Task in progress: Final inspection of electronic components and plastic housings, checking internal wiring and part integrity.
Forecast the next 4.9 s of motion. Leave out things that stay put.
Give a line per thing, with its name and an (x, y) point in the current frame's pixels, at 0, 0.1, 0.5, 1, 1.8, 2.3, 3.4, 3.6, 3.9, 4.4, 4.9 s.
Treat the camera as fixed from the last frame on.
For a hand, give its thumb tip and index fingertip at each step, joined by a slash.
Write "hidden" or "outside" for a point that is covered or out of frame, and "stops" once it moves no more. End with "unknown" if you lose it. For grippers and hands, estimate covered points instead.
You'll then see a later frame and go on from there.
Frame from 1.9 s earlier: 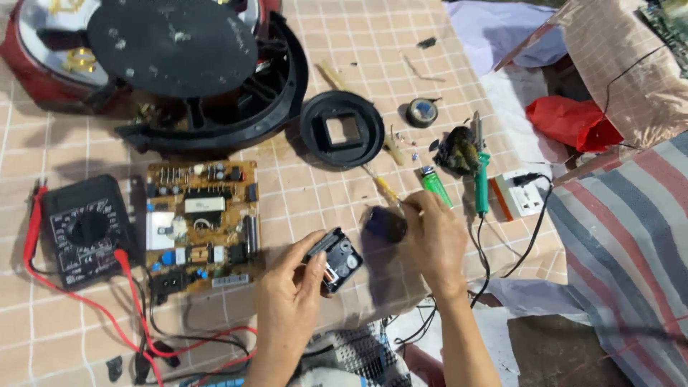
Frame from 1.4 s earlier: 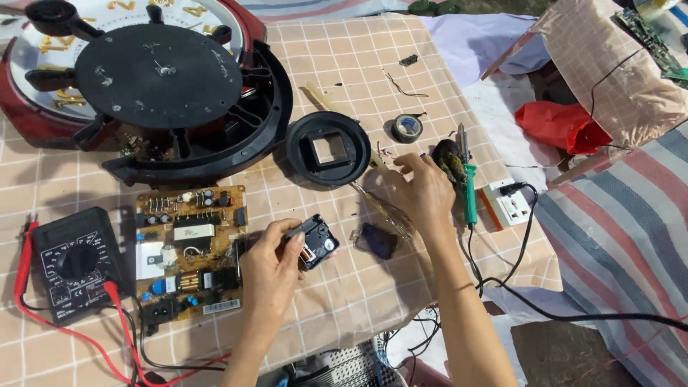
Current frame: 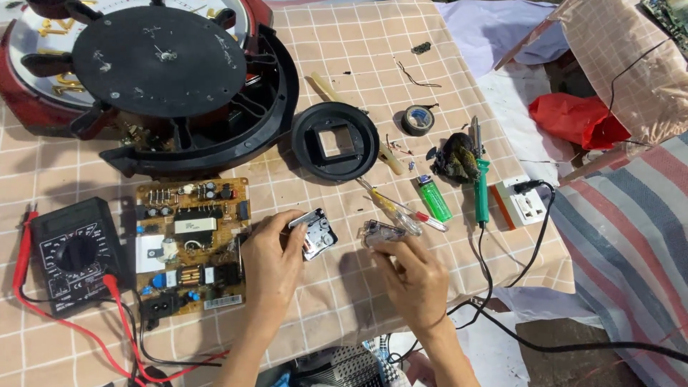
small black clock movement: (314, 233) (313, 233) (315, 231) (315, 232) (312, 240) (312, 240) (321, 239) (319, 239) (312, 223) (306, 202) (302, 201)
left hand: (304, 229)/(300, 214) (303, 229)/(299, 215) (303, 227)/(298, 207) (305, 229)/(297, 209) (247, 277)/(256, 280) (313, 383)/(322, 370) (335, 269)/(306, 215) (332, 262)/(302, 206) (326, 242)/(296, 188) (318, 220)/(298, 162) (296, 299)/(282, 263)
right hand: (373, 252)/(375, 246) (369, 257)/(372, 251) (360, 257)/(362, 248) (372, 255)/(370, 244) outside outside (379, 294)/(388, 278) (366, 269)/(371, 251) (361, 250)/(363, 246) (349, 214)/(350, 199) outside

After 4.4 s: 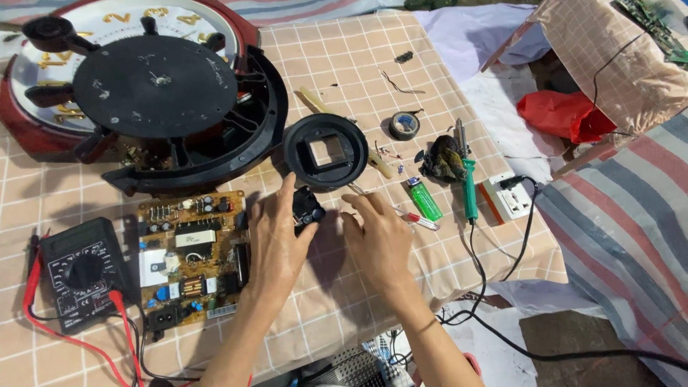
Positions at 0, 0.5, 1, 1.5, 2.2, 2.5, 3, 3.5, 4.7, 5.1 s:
small black clock movement: (303, 207) (299, 207) (299, 207) (299, 207) (301, 208) (298, 212) (313, 219) (315, 223) (323, 216) (338, 230)
left hand: (315, 224)/(293, 170) (299, 298)/(283, 265) (272, 332)/(271, 322) (274, 316)/(271, 311) (312, 233)/(285, 179) (308, 239)/(277, 182) (320, 247)/(302, 193) (323, 250)/(306, 197) (328, 241)/(314, 192) (341, 260)/(330, 203)
right hand: (345, 216)/(344, 202) (322, 385)/outside (386, 275)/(386, 260) (401, 255)/(399, 246) (383, 163)/(386, 167) (404, 182)/(402, 175) (417, 225)/(414, 224) (391, 249)/(394, 239) (393, 237)/(395, 228) (361, 231)/(363, 225)

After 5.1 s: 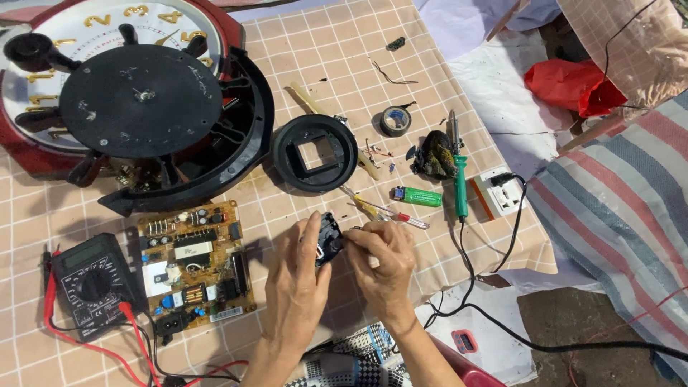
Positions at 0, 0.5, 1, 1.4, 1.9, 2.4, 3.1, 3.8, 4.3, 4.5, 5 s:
small black clock movement: (326, 239) (321, 248) (320, 251) (321, 251) (317, 242) (300, 224) (297, 225) (300, 223) (303, 222) (305, 220) (308, 219)
left hand: (331, 264)/(315, 217) (330, 276)/(311, 226) (325, 277)/(308, 233) (325, 275)/(308, 233) (326, 261)/(303, 224) (310, 244)/(280, 199) (309, 245)/(277, 197) (298, 220)/(295, 208) (301, 215)/(300, 207) (305, 213)/(304, 207) (308, 212)/(309, 202)
right hand: (349, 239)/(349, 234) (337, 236)/(338, 235) (338, 239)/(338, 237) (346, 243)/(341, 235) (390, 253)/(389, 245) (388, 251)/(388, 245) (393, 248)/(394, 243) stops

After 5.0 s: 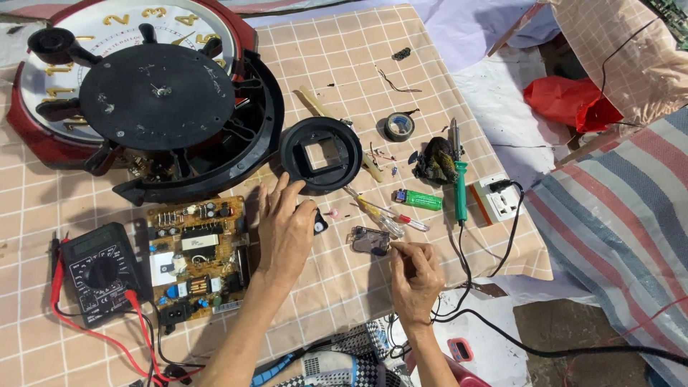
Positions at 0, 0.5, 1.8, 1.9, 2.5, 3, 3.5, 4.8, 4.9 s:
small black clock movement: (313, 219) (311, 221) (300, 227) (299, 227) (303, 226) (309, 228) (331, 278) (339, 292) (337, 291)
left hand: (313, 213)/(314, 203) (306, 212)/(307, 204) (302, 252)/(288, 201) (302, 251)/(290, 199) (306, 246)/(299, 193) (314, 246)/(301, 197) (335, 305)/(325, 246) (345, 321)/(343, 263) (338, 317)/(340, 262)
right hand: (394, 249)/(394, 245) (395, 250)/(396, 245) (325, 245)/(324, 233) (325, 246)/(323, 236) (328, 248)/(326, 237) (327, 281)/(324, 269) (345, 290)/(341, 285) (375, 281)/(356, 295) (377, 280)/(354, 287)

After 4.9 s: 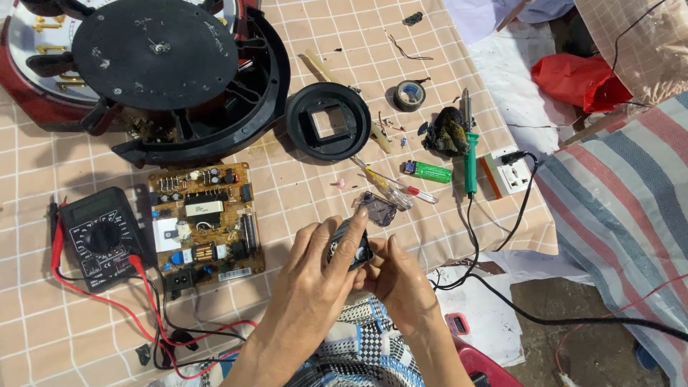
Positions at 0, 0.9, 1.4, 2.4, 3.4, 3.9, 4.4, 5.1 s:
small black clock movement: (354, 247) (344, 245) (350, 252) (331, 226) (309, 183) stops
left hand: (355, 272)/(362, 211) (342, 266)/(349, 204) (344, 270)/(354, 207) (326, 247)/(323, 192) (317, 205)/(299, 145) (316, 200)/(298, 144) (186, 271)/(123, 228) (65, 348)/(38, 320)
right hand: (392, 239)/(367, 247) (359, 253)/(361, 245) (371, 231)/(367, 234) (345, 240)/(345, 223) (361, 250)/(357, 240) (352, 256)/(347, 244) (350, 253)/(343, 243) (248, 263)/(255, 228)

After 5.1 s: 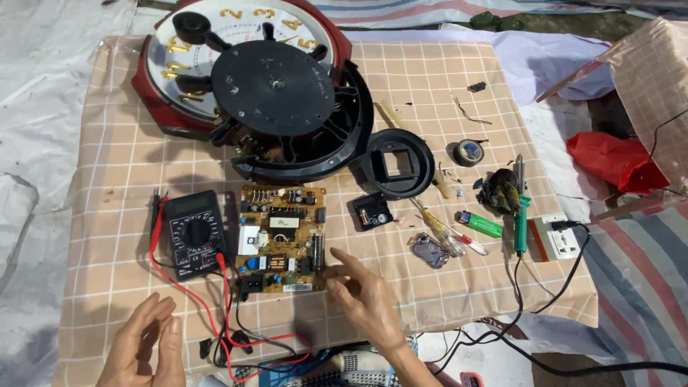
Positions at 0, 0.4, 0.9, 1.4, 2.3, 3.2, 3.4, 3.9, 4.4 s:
yellow clear-handled screwdriver: (437, 228) (437, 228) (437, 228) (437, 228) (438, 225) (443, 213) (443, 212) (439, 208) (435, 205)
thin red and clear tester screwdriver: (466, 240) (466, 240) (466, 240) (474, 238) (472, 229) (472, 229) (472, 229) (472, 229) (457, 211)
round black housing with square hole: (398, 163) (398, 163) (398, 163) (398, 163) (398, 163) (398, 163) (398, 163) (401, 148) (402, 143)
left hand: (173, 324)/(153, 295) (223, 288)/(204, 261) (310, 294)/(300, 270) (317, 302)/(311, 269) (309, 310)/(309, 273) (315, 309)/(315, 276) (319, 308)/(319, 276) (309, 311)/(307, 279) (305, 313)/(304, 279)
right hand: (329, 278)/(331, 248) (389, 305)/(382, 280) (418, 307)/(411, 294) (477, 249)/(484, 246) (452, 269)/(458, 246) (447, 247)/(458, 221) (453, 219)/(463, 208) (411, 186)/(418, 173) (454, 224)/(458, 217)

